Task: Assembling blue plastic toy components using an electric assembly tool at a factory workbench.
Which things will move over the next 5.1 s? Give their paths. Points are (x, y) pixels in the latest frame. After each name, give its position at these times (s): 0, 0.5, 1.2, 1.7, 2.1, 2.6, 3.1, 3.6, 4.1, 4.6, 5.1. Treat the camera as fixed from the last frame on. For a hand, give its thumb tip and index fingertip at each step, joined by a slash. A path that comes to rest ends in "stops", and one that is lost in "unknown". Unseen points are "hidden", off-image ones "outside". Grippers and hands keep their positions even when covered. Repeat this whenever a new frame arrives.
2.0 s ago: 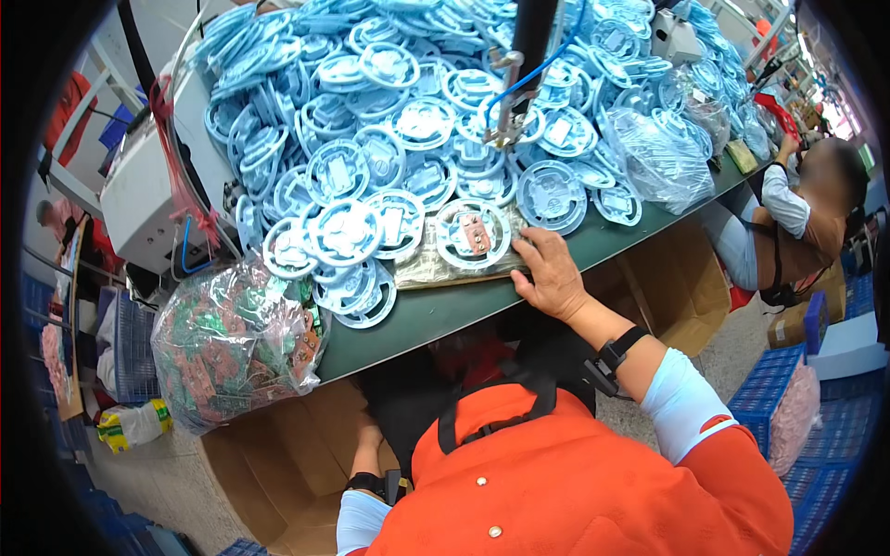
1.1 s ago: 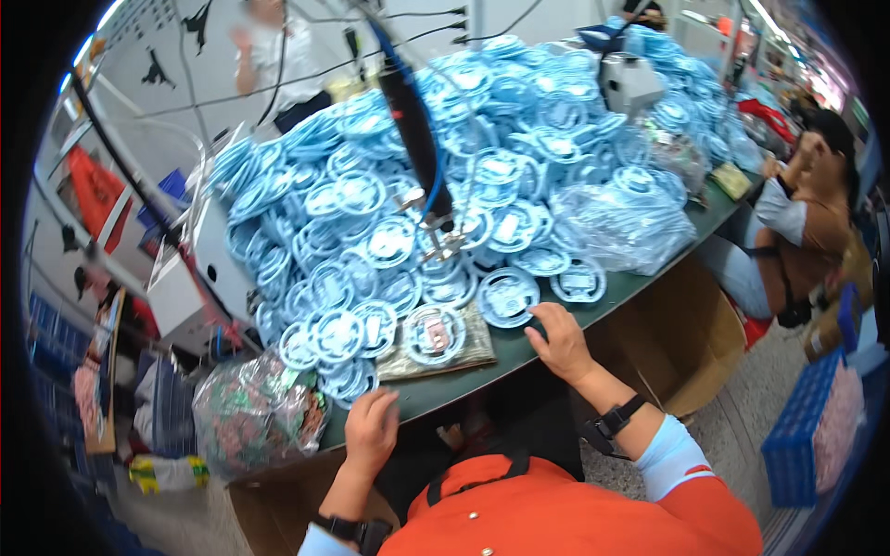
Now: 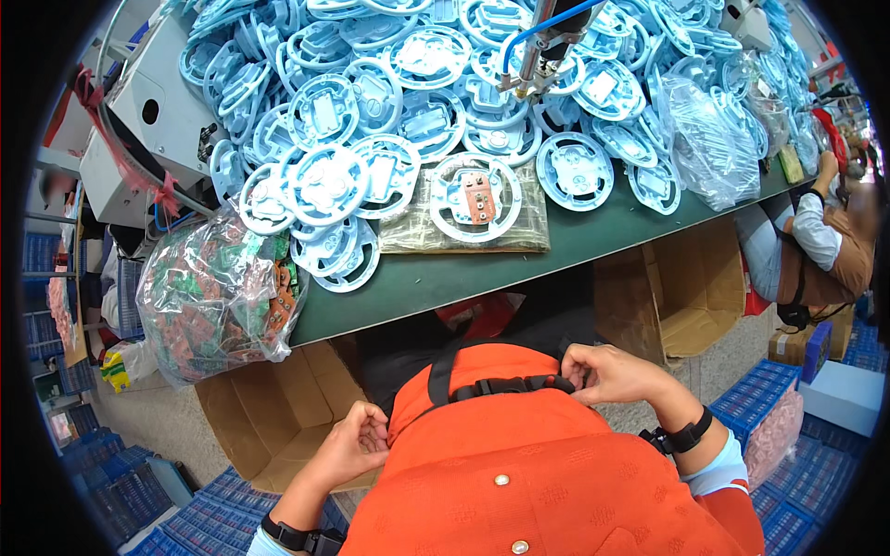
blue wheel housing with circuit board: (474, 197) (474, 197) (474, 197) (475, 195) (460, 200) (456, 221) (446, 235) (437, 239) (435, 243) (439, 243) (424, 246)
left hand: (396, 453)/(386, 426) (390, 442)/(398, 438) (421, 350)/(416, 345) (422, 267)/(421, 219) (422, 297)/(432, 262) (397, 295)/(402, 268) (453, 265)/(456, 223) (441, 268)/(441, 228) (434, 277)/(437, 235) (433, 277)/(436, 236) (420, 281)/(421, 242)
right hand: (570, 397)/(570, 378) (551, 342)/(550, 352) (528, 321)/(531, 315) (491, 241)/(505, 181) (490, 243)/(495, 202) (505, 245)/(494, 213) (491, 257)/(487, 237) (478, 248)/(478, 237) (475, 250)/(478, 242) (501, 254)/(489, 228) (626, 199)/(638, 175)

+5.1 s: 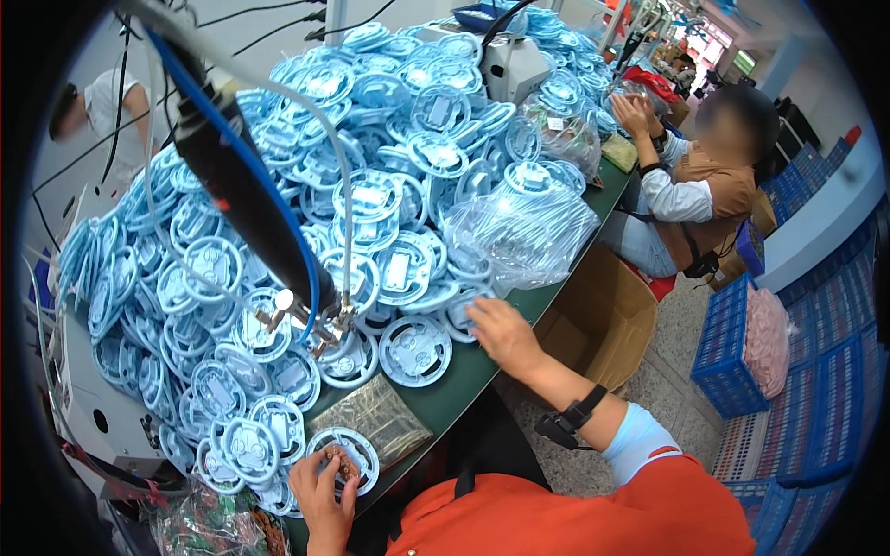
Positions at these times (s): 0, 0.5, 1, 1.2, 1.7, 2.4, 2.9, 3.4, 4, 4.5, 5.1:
clear plastic bag of blue rods: (521, 239) (526, 225) (534, 226) (527, 226) (525, 235) stops
bunch of thin blue rods: hidden hidden hidden hidden (505, 239) (488, 300) (470, 314) (473, 313) (461, 295) (471, 310) (466, 309)
empty blue wheel housing: (469, 314) (469, 314) (469, 314) (469, 314) (469, 314) (469, 314) (469, 314) (469, 314) (441, 318) (448, 320) hidden
right hand: (474, 333)/(471, 310) (519, 227)/(521, 226) (520, 220)/(513, 211) (517, 220)/(520, 219) (519, 241)/(519, 241) (475, 329)/(478, 326) (492, 333)/(482, 315) (499, 326)/(496, 322) (454, 343)/(454, 327) (468, 385)/(458, 359) (461, 344)/(459, 314)

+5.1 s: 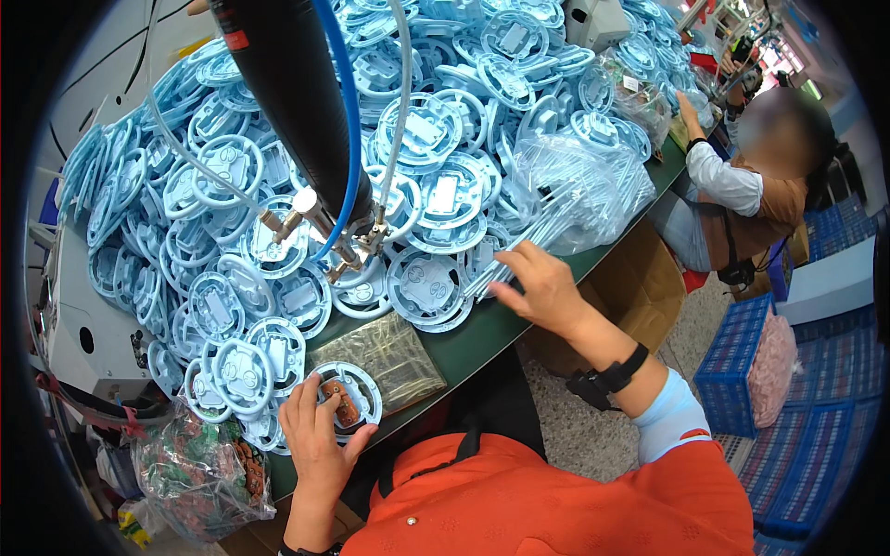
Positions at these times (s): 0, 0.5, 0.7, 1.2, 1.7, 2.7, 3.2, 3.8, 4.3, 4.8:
black electric screwdriver: (295, 86) (295, 86) (295, 86) (295, 86) (295, 86) (295, 86) (295, 86) (348, 64) (291, 86) (330, 85)
bunch of thin blue rods: (515, 253) (488, 274) stops
single thin blue rod: hidden (501, 290) (463, 352) (439, 368) (419, 365) stops
left hand: (367, 430)/(335, 401) (379, 435)/(335, 399) (384, 433)/(341, 395) (385, 426)/(340, 397) unknown
right hand: (496, 291)/(502, 257) (516, 290)/(512, 282) (476, 350)/(465, 338) (416, 378)/(416, 371) (401, 380)/(401, 373) (400, 382)/(395, 376) (402, 385)/(393, 379) (338, 171)/(347, 91) (220, 189)/(236, 92) (256, 170)/(273, 102)

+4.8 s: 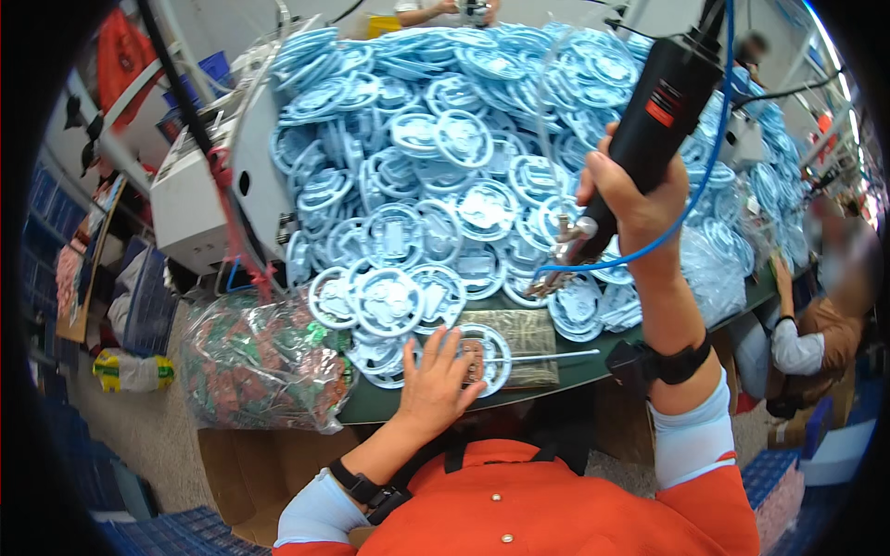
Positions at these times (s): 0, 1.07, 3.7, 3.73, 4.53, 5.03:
black electric screwdriver: (642, 143) (599, 183) (579, 206) (578, 205) (660, 189) (576, 180)
left hand: (479, 387)/(469, 357) (479, 385)/(469, 356) (466, 377)/(462, 367) (466, 378)/(462, 368) (430, 330)/(420, 337) (472, 409)/(477, 372)
right hand: (587, 159)/(602, 128) (513, 227)/(525, 167) (510, 234)/(530, 182) (509, 235)/(529, 183) (603, 210)/(601, 119) (500, 204)/(508, 138)

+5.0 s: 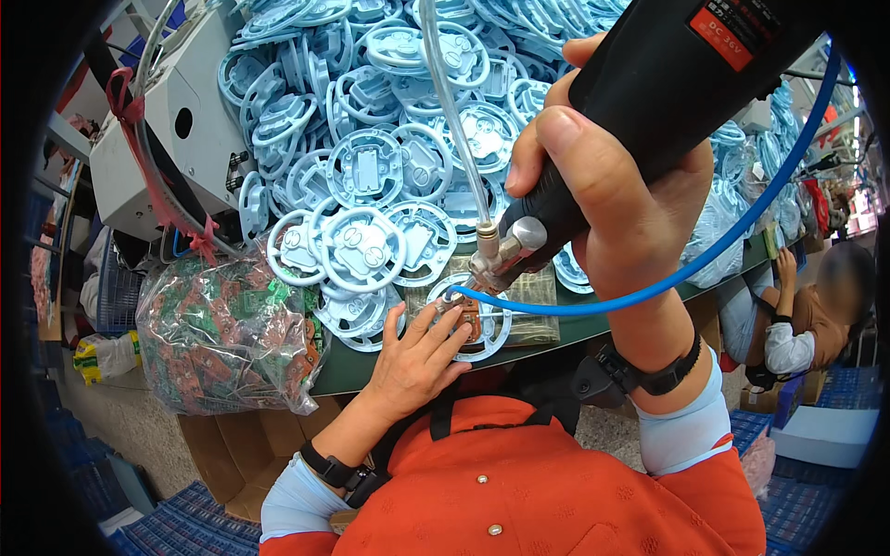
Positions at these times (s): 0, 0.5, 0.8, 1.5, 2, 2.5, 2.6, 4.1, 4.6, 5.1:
blue wheel housing with circuit board: (469, 318) (468, 316) (480, 289) (484, 281) (483, 292) (483, 285) (476, 285) (479, 293) stops
black electric screwdriver: (647, 104) (611, 99) (756, 142) (738, 180) (743, 172) (750, 177) (735, 167) (679, 86) (691, 64) (691, 64)
left hand: (461, 370)/(467, 329) (461, 365)/(464, 327) (483, 337)/(474, 296) (482, 329)/(478, 299) (481, 344)/(473, 314) (478, 335)/(473, 307) (475, 334)/(473, 304) (79, 359)/(112, 219) (94, 425)/(94, 305) (96, 457)/(81, 370)
right hand: (565, 115)/(563, 26) (495, 159)/(513, 80) (700, 127)/(677, 29) (581, 220)/(612, 146) (646, 204)/(651, 97) (634, 205)/(649, 125) (591, 227)/(619, 152) (652, 142)/(658, 66) unknown

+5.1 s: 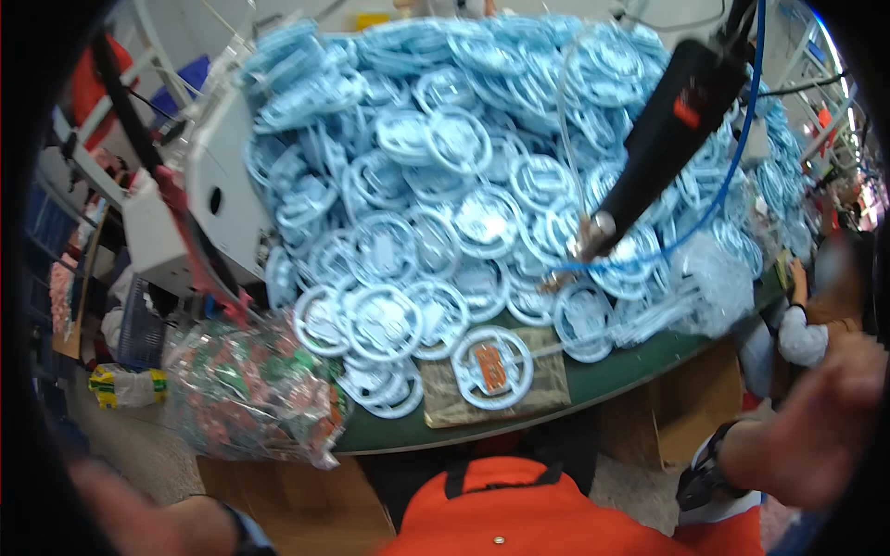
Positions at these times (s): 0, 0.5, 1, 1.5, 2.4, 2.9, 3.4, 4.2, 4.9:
blue wheel housing with circuit board: (492, 367) (498, 374) (486, 363) (487, 357) (483, 389) (484, 389) (484, 395) (484, 392) hidden
blue steering wheel cover: (382, 322) (395, 322) (437, 327) (596, 335) (546, 373) (529, 371) (495, 385) (482, 404) (475, 385)
single thin blue rod: (556, 347) (556, 347) (556, 347) (553, 366) hidden hidden (568, 379) stops
left hand: (143, 486)/(140, 421) (400, 341)/(357, 303) (425, 357)/(410, 344) (462, 358)/(452, 325) (457, 395)/(453, 371) (455, 389)/(459, 372) (456, 388)/(461, 371) (454, 389)/(459, 371) (441, 382)/(448, 373)

